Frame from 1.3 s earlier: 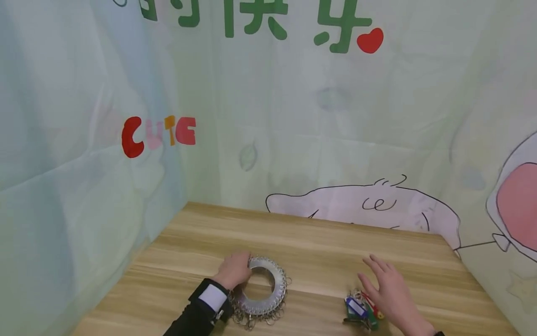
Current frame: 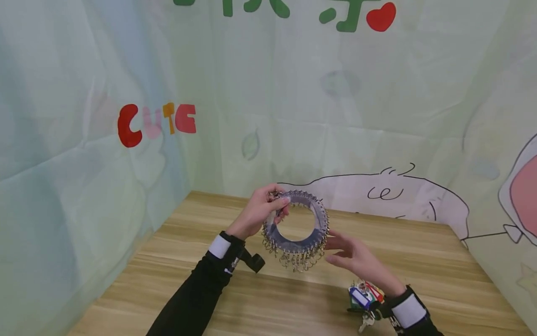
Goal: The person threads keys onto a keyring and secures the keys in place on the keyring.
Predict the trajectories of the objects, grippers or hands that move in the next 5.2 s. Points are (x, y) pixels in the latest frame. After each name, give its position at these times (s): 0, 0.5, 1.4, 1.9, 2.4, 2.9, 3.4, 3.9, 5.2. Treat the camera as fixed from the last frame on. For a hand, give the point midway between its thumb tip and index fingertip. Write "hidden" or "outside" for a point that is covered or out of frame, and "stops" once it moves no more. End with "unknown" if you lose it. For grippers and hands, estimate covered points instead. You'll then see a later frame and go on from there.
left hand: (278, 198) (277, 196) (280, 195) (279, 194) (281, 194) (280, 194) (283, 194) (286, 193) (287, 191)
right hand: (315, 242) (311, 244) (315, 244) (317, 244) (306, 246) (307, 250) (298, 250) stops

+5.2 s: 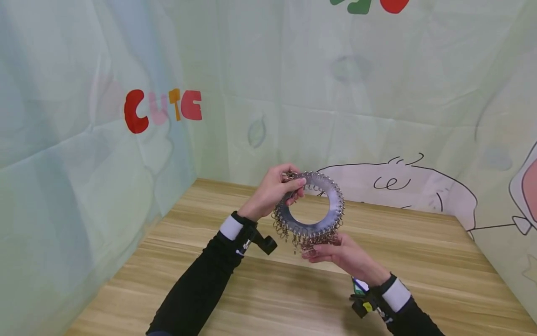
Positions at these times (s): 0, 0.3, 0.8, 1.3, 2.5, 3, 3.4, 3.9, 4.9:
right hand: (301, 241) (302, 240) (315, 236) (320, 234) (317, 236) (315, 239) (311, 238) (311, 240) (316, 237)

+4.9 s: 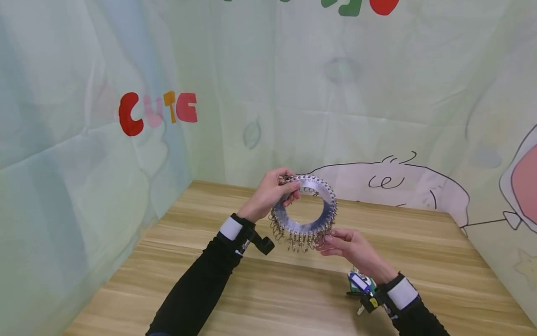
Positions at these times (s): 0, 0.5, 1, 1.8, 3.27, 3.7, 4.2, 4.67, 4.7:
metal key organizer disc with small rings: (304, 208) (304, 211) (312, 230) (288, 239) (286, 237) stops
key with blue tag: (359, 282) (359, 282) (359, 282) (361, 276) (345, 255) (331, 262) (320, 262) (316, 264) (315, 263)
left hand: (289, 184) (290, 188) (292, 206) (262, 223) (279, 266) (291, 260) (295, 250) stops
right hand: (312, 236) (324, 232) (343, 261) (343, 260) (326, 244) (309, 251) (298, 254) stops

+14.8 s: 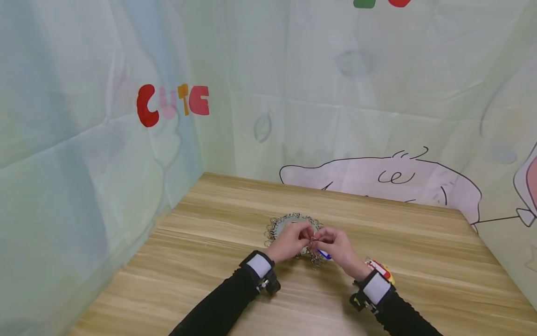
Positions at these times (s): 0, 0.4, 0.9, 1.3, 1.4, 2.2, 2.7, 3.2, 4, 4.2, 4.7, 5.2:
key with blue tag: (324, 254) (325, 254) (326, 249) (330, 239) (329, 239) (328, 238) (328, 238) (314, 257) (292, 269) stops
key with green tag: hidden hidden hidden hidden hidden hidden hidden hidden (361, 272) (359, 270) (352, 265) (346, 254)
left hand: (301, 237) (302, 238) (297, 237) (299, 238) (299, 238) (299, 238) (300, 237) (293, 240) (296, 245) (299, 248) (303, 258) (301, 260)
right hand: (303, 241) (303, 241) (305, 240) (314, 233) (315, 232) (315, 231) (314, 232) (303, 252) (338, 251) (343, 255) (341, 252) (335, 242)

